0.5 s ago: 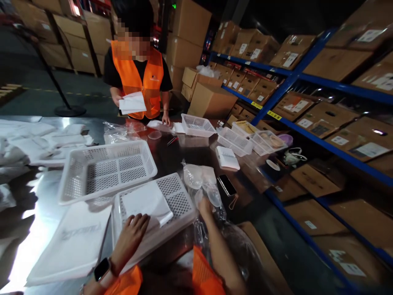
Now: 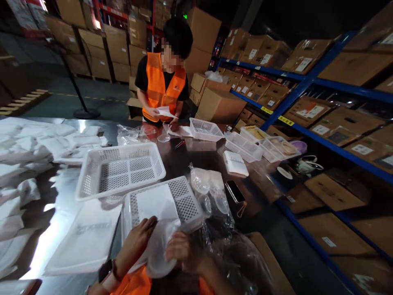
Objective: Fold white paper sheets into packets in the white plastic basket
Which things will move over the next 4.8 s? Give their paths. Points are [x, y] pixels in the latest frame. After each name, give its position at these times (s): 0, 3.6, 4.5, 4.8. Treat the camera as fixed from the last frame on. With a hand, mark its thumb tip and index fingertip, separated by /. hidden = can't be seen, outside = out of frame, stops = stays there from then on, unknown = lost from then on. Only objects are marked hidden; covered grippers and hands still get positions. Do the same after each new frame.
white paper sheet: [157, 206] [165, 214] stops
left hand: [145, 230]/[157, 225] [135, 231]/[140, 216] [152, 220]/[168, 215] [147, 220]/[165, 215]
right hand: [172, 256]/[166, 261] [241, 244]/[239, 236] [180, 232]/[171, 226] [183, 227]/[172, 227]

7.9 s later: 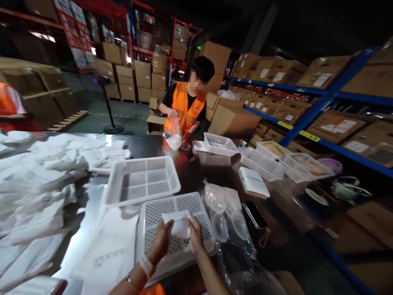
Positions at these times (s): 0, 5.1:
left hand: [173, 218]/[176, 217] [163, 249]/[162, 245]
right hand: [188, 217]/[182, 213] [163, 257]/[163, 261]

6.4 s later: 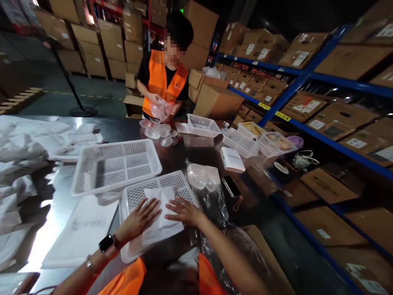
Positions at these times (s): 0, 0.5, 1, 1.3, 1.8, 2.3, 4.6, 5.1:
white paper sheet: [161, 211] [163, 215] [162, 203] [162, 204] [161, 205] [162, 201] hidden hidden
white paper sheet: hidden hidden hidden hidden hidden hidden [107, 215] [145, 199]
left hand: [150, 216]/[163, 209] [147, 224]/[163, 219] [147, 207]/[149, 215] [146, 206]/[147, 213] [148, 205]/[151, 193] [153, 201]/[158, 196] [105, 208]/[107, 207] [144, 217]/[154, 209]
right hand: [177, 217]/[168, 216] [173, 218]/[166, 217] [178, 199]/[178, 209] [179, 199]/[178, 208] [172, 199]/[170, 190] [170, 194]/[167, 190] [198, 196]/[202, 186] [185, 212]/[179, 200]

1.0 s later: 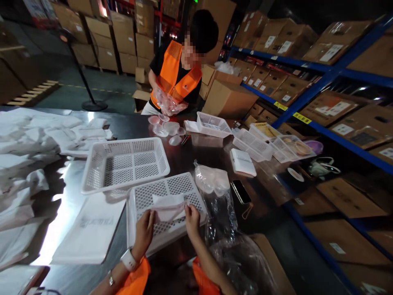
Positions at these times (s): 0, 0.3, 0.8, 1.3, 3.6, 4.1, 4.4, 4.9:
white paper sheet: hidden hidden hidden hidden [113, 217] [151, 202] [153, 198] [160, 206]
translucent plastic cup: hidden hidden hidden hidden [200, 203] [194, 204] [187, 210] [166, 229]
left hand: [154, 212]/[155, 219] [153, 210]/[153, 217] [154, 208]/[158, 196] [160, 205]/[165, 199] [112, 209]/[114, 208] [149, 220]/[160, 212] [152, 217]/[158, 217] [147, 226]/[165, 215]
right hand: [186, 205]/[185, 215] [187, 204]/[185, 213] [179, 204]/[177, 194] [178, 198]/[174, 193] [205, 201]/[211, 191] [192, 218]/[186, 204] [186, 218]/[181, 212] [166, 231]/[161, 234]

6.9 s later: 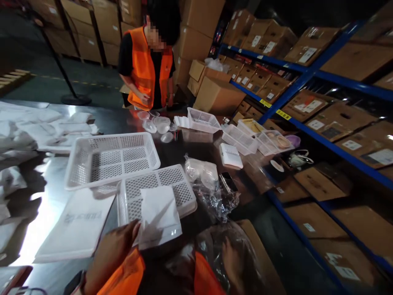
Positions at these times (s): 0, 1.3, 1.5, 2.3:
white paper sheet: [159, 215] [159, 201] [158, 200] [156, 202]
left hand: [140, 226]/[143, 221] [145, 211]/[145, 217] [141, 206]/[143, 212] [138, 207]/[139, 210]

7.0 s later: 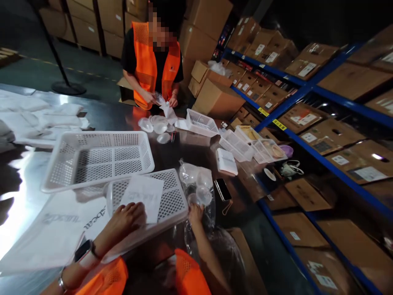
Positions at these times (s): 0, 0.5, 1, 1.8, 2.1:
white paper sheet: [143, 197] [150, 206] stops
translucent plastic cup: [195, 200] [204, 193] [189, 198] [153, 208] [154, 207]
left hand: [136, 222]/[144, 214] [142, 218]/[149, 219] [136, 222]/[145, 219] [100, 247]/[108, 223] [106, 230]/[114, 211]
right hand: [192, 208]/[189, 206] [201, 198]/[203, 195] unknown

